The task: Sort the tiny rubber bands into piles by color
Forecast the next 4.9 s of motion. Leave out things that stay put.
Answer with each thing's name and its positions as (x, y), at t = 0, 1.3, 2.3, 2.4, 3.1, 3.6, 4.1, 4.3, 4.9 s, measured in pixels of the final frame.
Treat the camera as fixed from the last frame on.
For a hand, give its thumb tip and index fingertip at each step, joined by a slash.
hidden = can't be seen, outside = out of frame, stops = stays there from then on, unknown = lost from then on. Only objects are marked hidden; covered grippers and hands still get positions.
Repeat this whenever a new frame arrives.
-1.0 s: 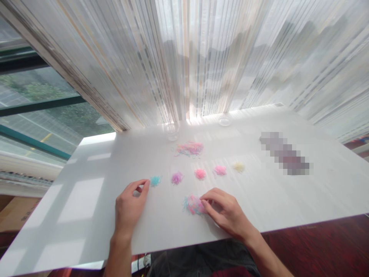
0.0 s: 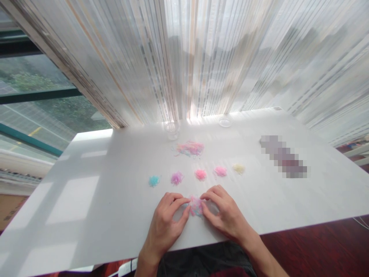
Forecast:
pink rubber band: hidden hidden hidden hidden (200, 202) (201, 201) (201, 200) (201, 201) (231, 175)
left hand: (187, 206)/(190, 201) (194, 206)/(197, 206) (193, 206)/(195, 206) (193, 206)/(195, 207) (193, 206)/(195, 206) (193, 206)/(195, 206) (193, 205)/(196, 204) stops
right hand: (204, 202)/(200, 202) (204, 206)/(200, 205) (204, 205)/(201, 204) (204, 205)/(201, 204) (205, 204)/(202, 203) (205, 203)/(202, 203) (205, 203)/(202, 202) (205, 203)/(202, 202) (233, 176)/(231, 176)

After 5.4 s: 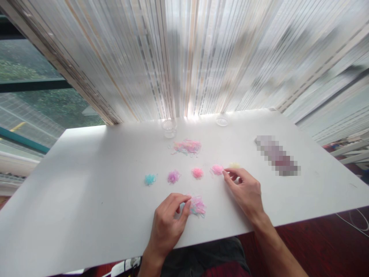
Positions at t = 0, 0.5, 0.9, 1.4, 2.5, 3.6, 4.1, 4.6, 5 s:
pink rubber band: (223, 172) (218, 183) (218, 181) (221, 171) hidden hidden hidden hidden hidden
purple rubber band: hidden hidden hidden hidden hidden hidden (194, 204) (191, 199) (169, 179)
left hand: (188, 203)/(192, 200) (188, 202)/(192, 200) (188, 204)/(191, 202) (188, 203)/(191, 202) (190, 204)/(194, 202) (190, 204)/(193, 203) (190, 204)/(193, 204) (187, 201)/(189, 200) (166, 181)/(166, 179)
right hand: (224, 171)/(224, 172) (225, 174)/(224, 174) (223, 183)/(222, 186) (224, 169)/(224, 172) (203, 205)/(198, 201) (204, 203)/(200, 204) (204, 203)/(201, 205) (205, 203)/(201, 202) (206, 201)/(201, 203)

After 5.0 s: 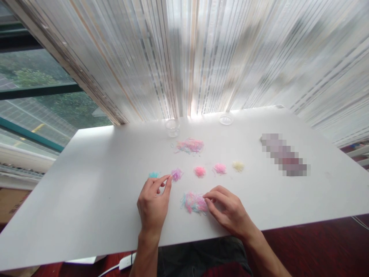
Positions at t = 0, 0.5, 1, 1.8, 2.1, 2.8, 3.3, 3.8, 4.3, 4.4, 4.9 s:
left hand: (169, 178)/(169, 177) (172, 180)/(173, 178) (185, 200)/(189, 196) (185, 200)/(188, 199) (184, 200)/(187, 199) (189, 204)/(193, 203) (190, 204)/(192, 204) (188, 206)/(193, 205) (190, 205)/(195, 203) (190, 205)/(194, 203) (190, 204)/(191, 206)
right hand: (208, 199)/(203, 201) (208, 199)/(204, 201) (208, 198)/(204, 201) (208, 198)/(203, 200) (208, 198)/(203, 200) (199, 202)/(194, 202) (198, 204)/(194, 200) (199, 202)/(195, 199) (199, 202)/(194, 202) (198, 202)/(194, 202) (199, 202)/(198, 204)

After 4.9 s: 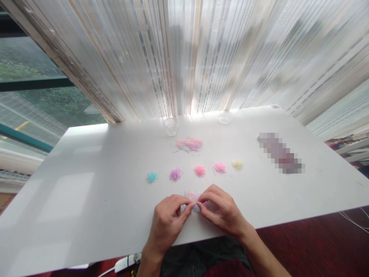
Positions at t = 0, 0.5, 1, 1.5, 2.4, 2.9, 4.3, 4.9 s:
yellow rubber band: (196, 202) (198, 203) (222, 181) (241, 163) (236, 164) (237, 164) hidden hidden
right hand: (200, 202)/(199, 204) (201, 204)/(201, 206) (225, 182)/(224, 184) (243, 162)/(243, 164) (238, 167)/(235, 160) (239, 167)/(236, 159) (237, 171)/(233, 170) (236, 173)/(231, 171)

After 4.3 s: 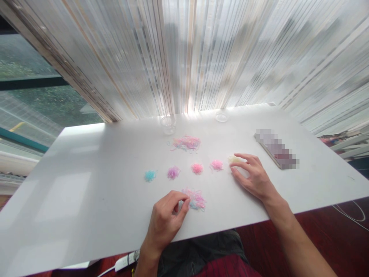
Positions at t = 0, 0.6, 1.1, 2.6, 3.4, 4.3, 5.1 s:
left hand: (187, 201)/(188, 203) (187, 201)/(188, 202) (186, 201)/(188, 202) (182, 202)/(184, 196) (184, 201)/(186, 202) (191, 198)/(193, 197) (190, 197)/(193, 197)
right hand: (233, 168)/(230, 167) (232, 170)/(228, 168) (234, 168)/(230, 167) (224, 181)/(219, 175) (200, 193)/(197, 194) stops

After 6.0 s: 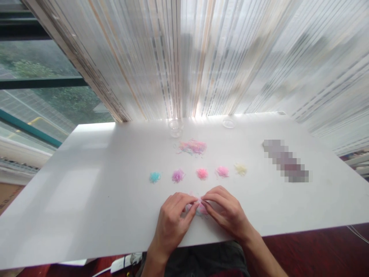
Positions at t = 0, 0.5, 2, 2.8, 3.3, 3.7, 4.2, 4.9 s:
teal rubber band: hidden (198, 201) (180, 193) (158, 181) (158, 178) hidden hidden hidden
left hand: (196, 204)/(198, 203) (196, 204)/(198, 203) (175, 195)/(179, 199) (153, 184)/(154, 186) (153, 181)/(153, 185) (155, 182)/(152, 184) (186, 206)/(188, 201) (193, 201)/(197, 200)

